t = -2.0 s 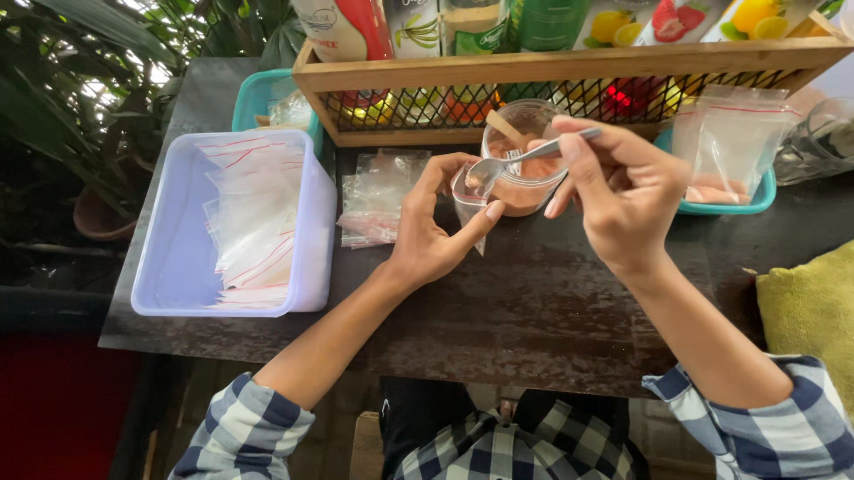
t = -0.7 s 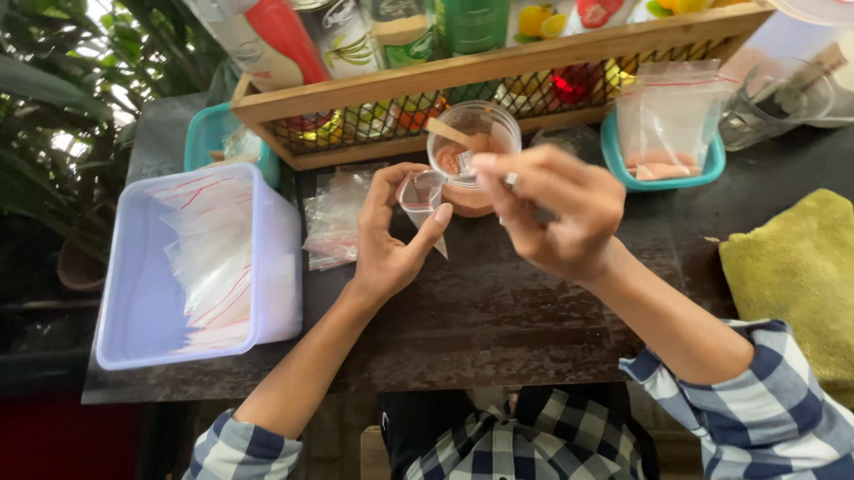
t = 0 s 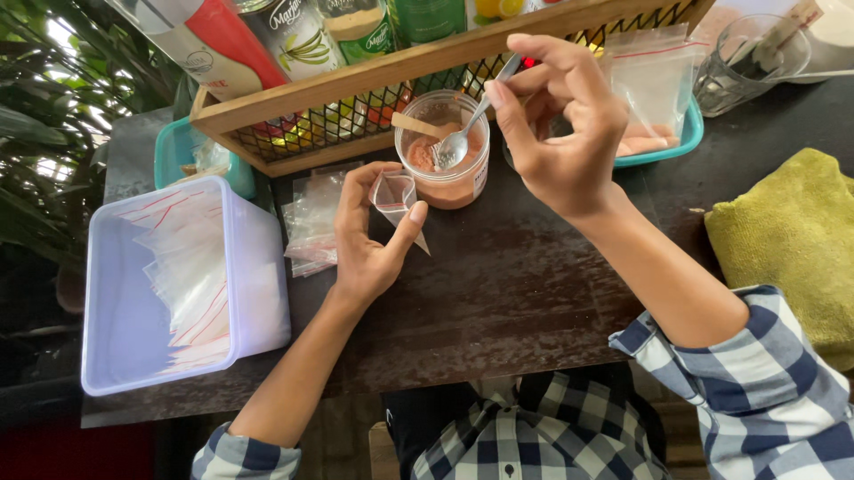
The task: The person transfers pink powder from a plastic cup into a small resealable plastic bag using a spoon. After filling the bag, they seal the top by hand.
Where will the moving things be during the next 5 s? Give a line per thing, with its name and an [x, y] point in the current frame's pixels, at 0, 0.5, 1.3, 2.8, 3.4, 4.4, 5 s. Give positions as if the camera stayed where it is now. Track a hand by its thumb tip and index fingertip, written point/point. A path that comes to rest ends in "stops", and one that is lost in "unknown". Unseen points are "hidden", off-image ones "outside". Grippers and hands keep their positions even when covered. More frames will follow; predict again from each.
small metal spoon: [475, 116] [458, 142] [465, 130] [406, 195] [380, 228] [473, 111] [466, 138]
right hand: [494, 83]/[516, 48] [463, 120]/[463, 97] [475, 96]/[482, 74] [423, 191]/[419, 198] [412, 257]/[395, 275] [502, 75]/[496, 62] [472, 110]/[463, 100]

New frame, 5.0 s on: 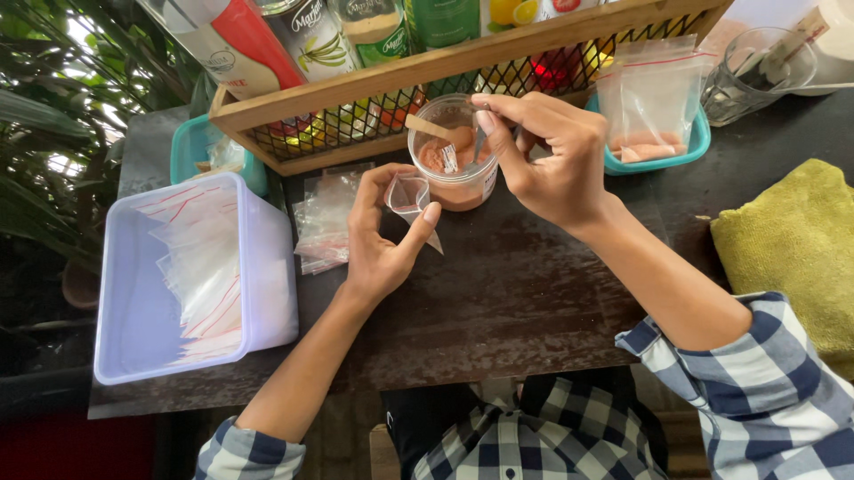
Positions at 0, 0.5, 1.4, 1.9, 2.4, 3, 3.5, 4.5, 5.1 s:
small metal spoon: [479, 140] [474, 145] [483, 122] [473, 124] [448, 148] [436, 167] [409, 202] [477, 134] [467, 145]
small clear resealable bag: [411, 205] [412, 207] [413, 209] [412, 208] [411, 209] [410, 209] [407, 209] [379, 205] [408, 201]
left hand: [431, 204]/[410, 174] [437, 205]/[410, 166] [433, 204]/[413, 172] [435, 206]/[413, 172] [433, 205]/[408, 170] [431, 203]/[411, 171] [432, 206]/[404, 163] [367, 193]/[373, 143] [444, 207]/[397, 151]
right hand: [486, 113]/[477, 103] [480, 117]/[471, 110] [520, 76]/[511, 78] [522, 80]/[512, 83] [492, 114]/[486, 115] [476, 152]/[472, 141] [439, 215]/[424, 219] [502, 100]/[491, 91] [480, 123]/[471, 116]

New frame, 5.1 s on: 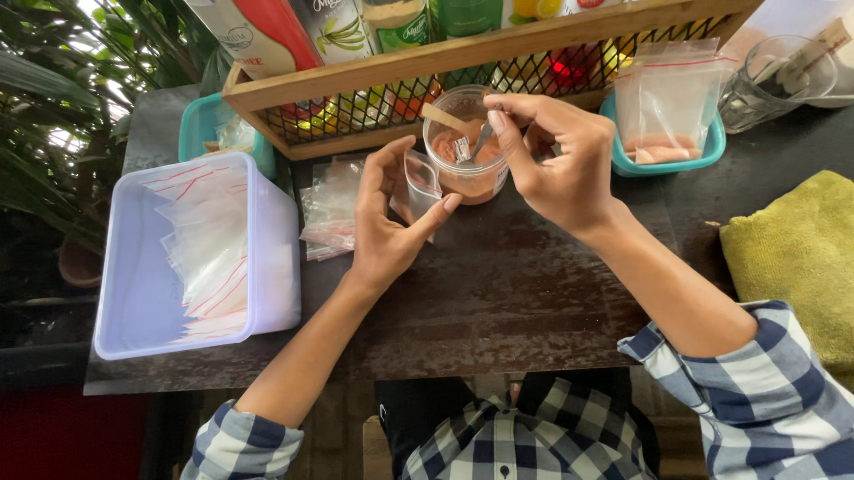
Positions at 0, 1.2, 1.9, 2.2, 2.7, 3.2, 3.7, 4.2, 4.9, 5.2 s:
small metal spoon: [483, 136] [494, 114] [462, 154] [441, 183] [433, 197] [457, 160] [530, 99] [490, 139] [493, 136] [494, 131]
right hand: [497, 113]/[488, 106] [545, 69]/[533, 72] [496, 141]/[492, 133] [473, 182]/[469, 181] [447, 223]/[442, 223] [489, 139]/[489, 126] [571, 50]/[565, 51] [503, 110]/[498, 108] [505, 107]/[498, 100] [518, 90]/[513, 96]

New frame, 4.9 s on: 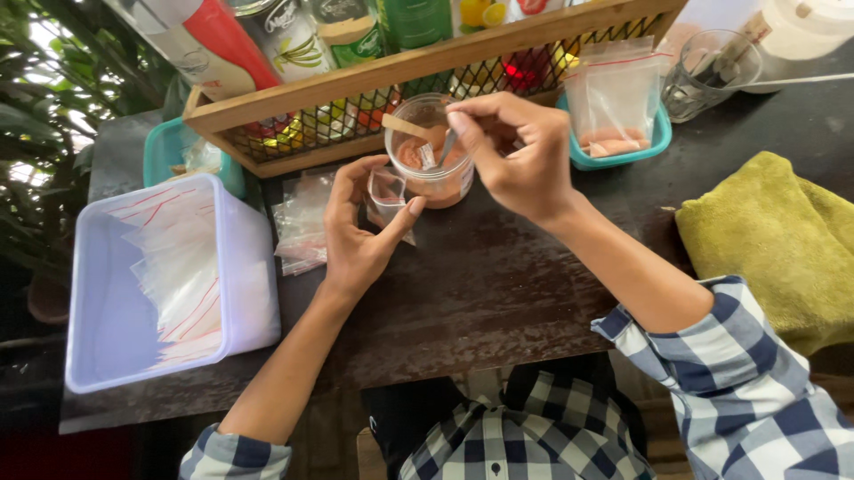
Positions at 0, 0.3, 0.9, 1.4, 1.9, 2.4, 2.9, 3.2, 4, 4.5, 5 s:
small metal spoon: [448, 143] [449, 137] [456, 123] [447, 121] [418, 149] [403, 176] [385, 210] [383, 207] [392, 213] [390, 202] [419, 120]
left hand: [421, 201]/[382, 156] [417, 200]/[382, 160] [417, 201]/[382, 161] [416, 201]/[381, 161] [413, 201]/[376, 161] [411, 198]/[373, 160] [420, 204]/[377, 160] [403, 196]/[369, 154] [401, 195]/[369, 162] [407, 197]/[369, 156] [414, 208]/[371, 163]
right hand: [457, 114]/[449, 108] [465, 97]/[462, 103] [492, 71]/[487, 81] [488, 74]/[484, 82] [458, 114]/[454, 115] [436, 156]/[434, 151] [401, 213]/[400, 215] [408, 217]/[397, 229] [408, 210]/[404, 220] [398, 195]/[399, 193] [460, 99]/[455, 81]

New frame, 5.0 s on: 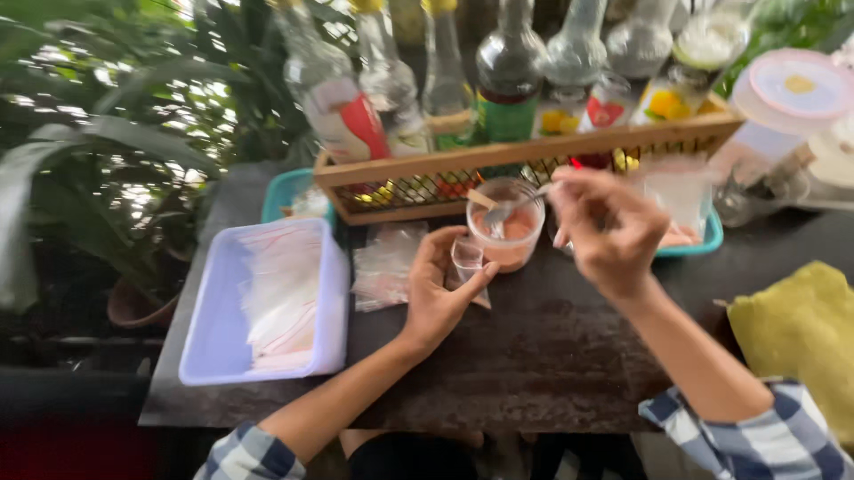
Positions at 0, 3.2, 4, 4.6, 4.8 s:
small metal spoon: [520, 201] [487, 259] [546, 190] [534, 213] [533, 217]
small clear resealable bag: [467, 264] [480, 269] [444, 259] [464, 254] [480, 261]
left hand: [497, 269]/[465, 226] [508, 278]/[476, 248] [421, 257]/[472, 221] [471, 255]/[470, 221] [509, 273]/[480, 225]
right hand: [557, 190]/[557, 177] [553, 251]/[558, 264] [589, 175]/[582, 167] [546, 202]/[541, 193] [543, 205]/[537, 198]

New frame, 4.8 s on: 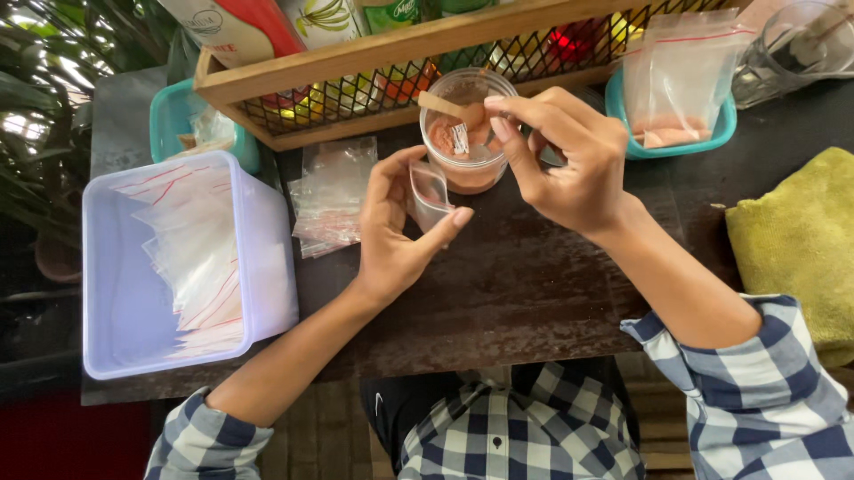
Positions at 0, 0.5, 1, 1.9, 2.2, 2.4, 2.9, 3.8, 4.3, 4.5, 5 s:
small metal spoon: [490, 136] [500, 127] [501, 114] [467, 167] [451, 196] [448, 191] [489, 127] [500, 124] [506, 112] [507, 107] [494, 125]
right hand: [502, 118]/[492, 108] [522, 97]/[513, 87] [550, 73]/[542, 70] [510, 153]/[504, 148] [488, 195]/[485, 193] [486, 197]/[483, 192] [526, 107]/[517, 100] [537, 92]/[528, 89] [554, 73]/[546, 71] [566, 59]/[555, 57] [545, 86]/[534, 84]

